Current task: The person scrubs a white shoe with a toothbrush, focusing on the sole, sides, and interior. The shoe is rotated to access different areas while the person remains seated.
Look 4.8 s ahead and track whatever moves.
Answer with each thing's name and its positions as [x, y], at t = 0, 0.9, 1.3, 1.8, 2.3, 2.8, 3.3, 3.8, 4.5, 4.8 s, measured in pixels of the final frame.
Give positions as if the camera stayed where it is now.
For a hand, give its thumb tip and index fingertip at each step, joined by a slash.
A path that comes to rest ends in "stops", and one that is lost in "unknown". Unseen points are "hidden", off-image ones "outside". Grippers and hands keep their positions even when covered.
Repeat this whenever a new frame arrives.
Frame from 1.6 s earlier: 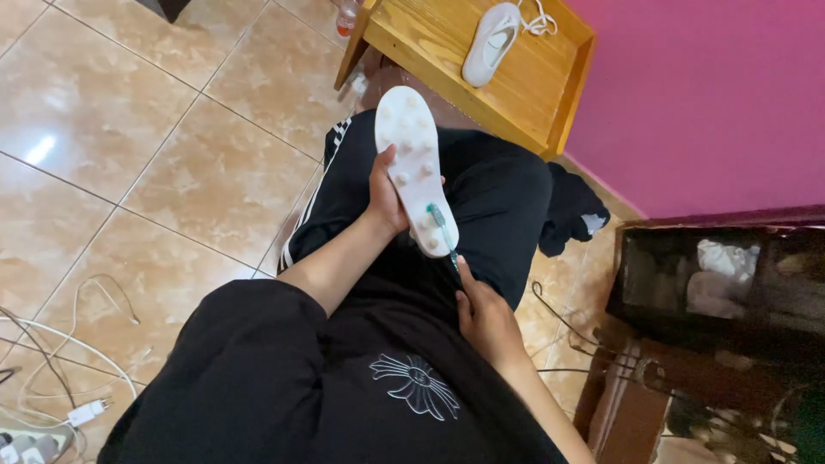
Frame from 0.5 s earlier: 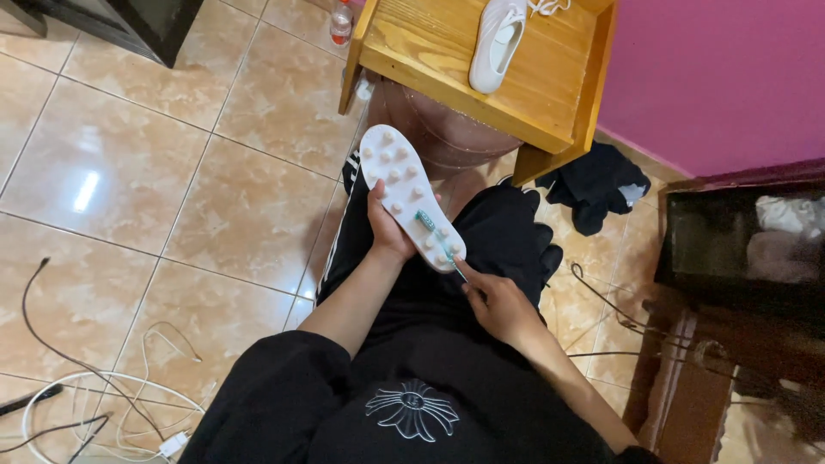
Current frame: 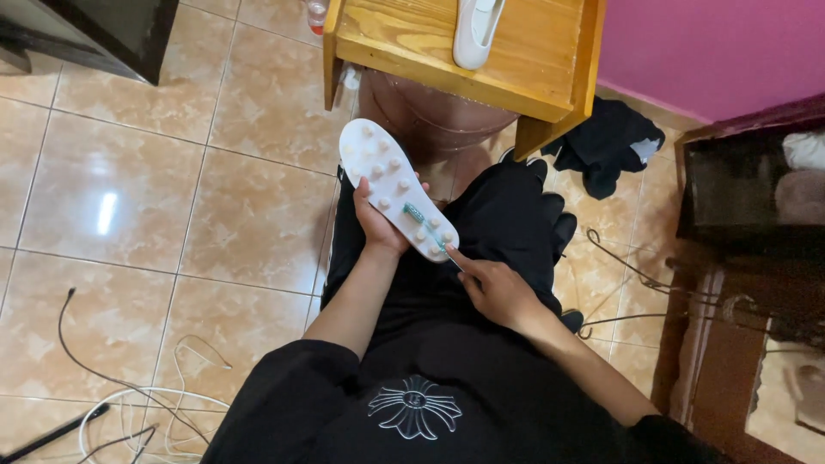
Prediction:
white studded shoe: [394, 188] [414, 179] [402, 180] [412, 186] [408, 191] [409, 193] [434, 178] [446, 193] [447, 210] [392, 189]
green toothbrush: [432, 232] [444, 219] [441, 218] [445, 230] [441, 236] [440, 237] [460, 221] [473, 239] [470, 257] [458, 278]
left hand: [362, 173]/[393, 165] [387, 154]/[420, 155] [373, 159]/[404, 157] [388, 163]/[413, 160] [380, 164]/[405, 160] [382, 167]/[410, 164] [417, 152]/[447, 146] [420, 189]/[456, 142] [411, 182]/[464, 140] [333, 171]/[394, 123]
right hand: [462, 276]/[446, 247] [467, 264]/[456, 239] [470, 259]/[453, 231] [462, 275]/[453, 241] [461, 280]/[450, 246] [455, 281]/[446, 249] [488, 274]/[475, 239] [496, 291]/[498, 271] [498, 310]/[495, 292] [489, 329]/[484, 313]

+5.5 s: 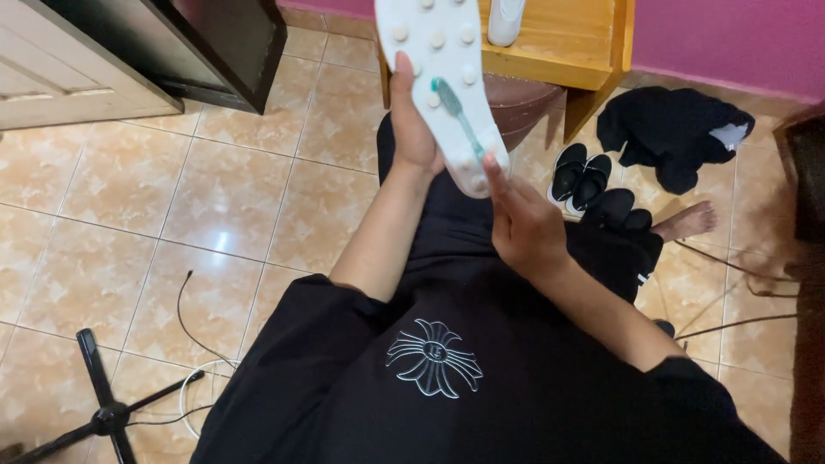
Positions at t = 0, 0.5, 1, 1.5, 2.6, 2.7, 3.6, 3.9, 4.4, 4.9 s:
white studded shoe: [441, 77] [420, 75] [431, 82] [419, 75] [400, 74] [394, 76] [425, 87] [429, 86] [435, 79] [433, 77]
green toothbrush: [469, 133] [469, 138] [473, 140] [475, 138] [482, 164] [486, 161] [502, 151] [494, 147] [487, 147] [477, 165]
left hand: [400, 57]/[447, 22] [373, 56]/[418, 16] [391, 56]/[428, 25] [372, 50]/[424, 28] [351, 60]/[386, 17] [339, 64]/[373, 23] [370, 61]/[434, 40] [377, 57]/[436, 30] [393, 59]/[434, 24] [398, 45]/[445, 17]
right hand: [501, 194]/[493, 161] [501, 198]/[494, 168] [500, 197]/[495, 165] [510, 193]/[496, 158] [511, 213]/[502, 184] [517, 204]/[507, 173] [522, 205]/[520, 175] [520, 201]/[513, 171] [521, 194]/[509, 166] [522, 203]/[499, 181]

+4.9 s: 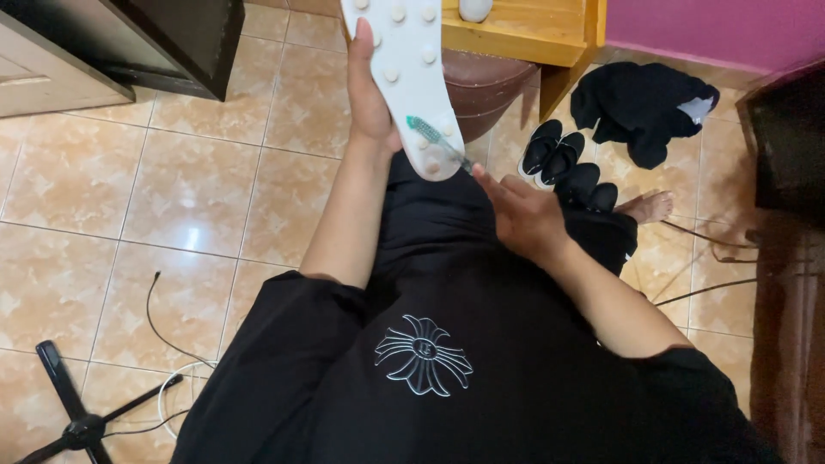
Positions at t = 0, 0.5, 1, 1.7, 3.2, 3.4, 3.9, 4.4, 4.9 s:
white studded shoe: [404, 62] [481, 95] [576, 111] [518, 71] [505, 56] [506, 59] [499, 56] [500, 57] [492, 66]
green toothbrush: [455, 153] [572, 94] [544, 72] [603, 113] [516, 115] [555, 84] [487, 130] [472, 147] [548, 88]
left hand: [363, 26]/outside [480, 82]/[481, 63] [518, 181]/[529, 112] [465, 101]/[463, 71] [451, 74]/[451, 53] [454, 80]/[455, 55] [420, 81]/[442, 72] [430, 72]/[445, 72] [433, 75]/[450, 62]
right hand: [503, 192]/[479, 171] [524, 162]/[592, 102] [536, 146]/[528, 117] [594, 128]/[603, 121] [540, 168]/[534, 136] [572, 138]/[569, 106] [527, 174]/[512, 146] [515, 188]/[498, 163] [560, 140]/[558, 110]

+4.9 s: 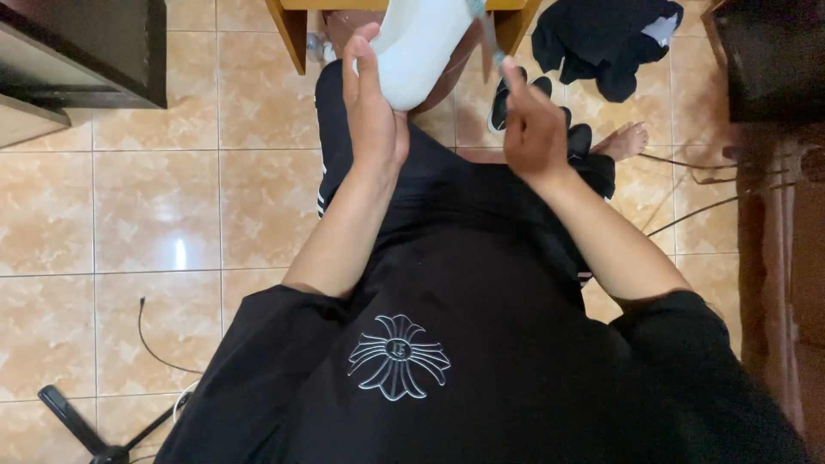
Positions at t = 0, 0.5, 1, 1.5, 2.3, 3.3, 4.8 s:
white studded shoe: [423, 28] [439, 21] [456, 25] [438, 21] [445, 29] [431, 22] [427, 21]
green toothbrush: [492, 41] [453, 82] [482, 66] [557, 17] [593, 17] [492, 60] [523, 49]
left hand: [357, 50]/[377, 30] [342, 45]/[363, 12] [334, 39]/[364, 23] [308, 41]/[345, 24] [302, 45]/[328, 24] [299, 50]/[294, 9] [285, 39]/outside
right hand: [515, 97]/[507, 64] [506, 128]/[483, 102] [514, 126]/[505, 90] [570, 87]/[574, 47] [602, 89]/[607, 51] [537, 121]/[523, 89] [572, 108]/[551, 76]

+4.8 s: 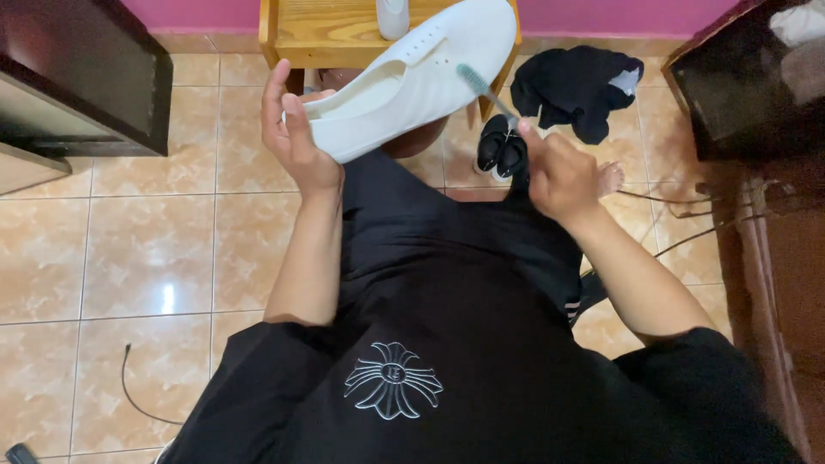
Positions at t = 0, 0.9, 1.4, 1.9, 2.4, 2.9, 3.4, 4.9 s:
white studded shoe: [411, 82] [409, 92] [408, 99] [422, 99] [414, 99] [412, 98] [419, 98] [444, 128]
green toothbrush: [498, 103] [535, 54] [526, 74] [503, 93] [489, 122] [519, 109] [494, 128] [499, 88]
left hand: [287, 99]/[283, 62] [323, 103]/[300, 69] [336, 102]/[313, 76] [331, 104]/[337, 98] [301, 96]/[326, 100] [290, 100]/[320, 97] [285, 110]/[315, 98] [388, 119]/[416, 122]
right hand: [545, 152]/[523, 126] [551, 120]/[550, 76] [540, 126]/[538, 90] [521, 138]/[516, 104] [521, 163]/[513, 136] [540, 164]/[535, 134] [535, 166]/[522, 142] [462, 133]/[462, 127]

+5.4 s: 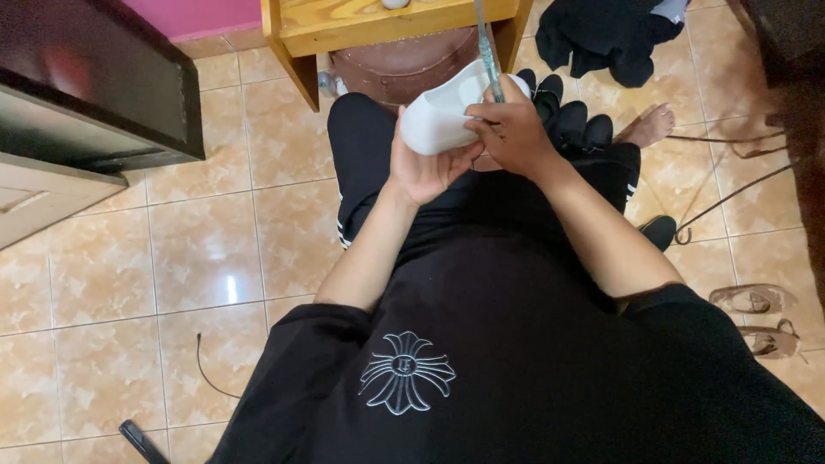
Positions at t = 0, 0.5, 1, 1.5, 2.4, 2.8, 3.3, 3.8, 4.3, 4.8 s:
white studded shoe: [454, 110] [384, 101] [347, 68] [316, 72] [319, 79] [321, 67] [320, 68] [324, 67] [322, 71] [325, 81]
green toothbrush: [489, 54] [466, 57] [485, 67] [397, 80] [437, 55] [392, 85] [406, 69] [407, 73] [398, 79] [440, 50]
left hand: [402, 109]/[465, 112] [356, 95]/[364, 73] [334, 88]/[353, 64] [339, 81]/[305, 64] [349, 86]/[321, 65] [333, 83]/[331, 62] [336, 83]/[332, 60] [334, 84]/[337, 75] [344, 84]/[314, 58] [357, 95]/[314, 63]
right hand: [467, 118]/[464, 119] [498, 112]/[485, 76] [509, 119]/[506, 78] [435, 141]/[426, 107] [456, 111]/[455, 70] [440, 139]/[425, 106] [450, 120]/[436, 91] [453, 123]/[438, 93] [440, 131]/[429, 98] [457, 114]/[461, 70]

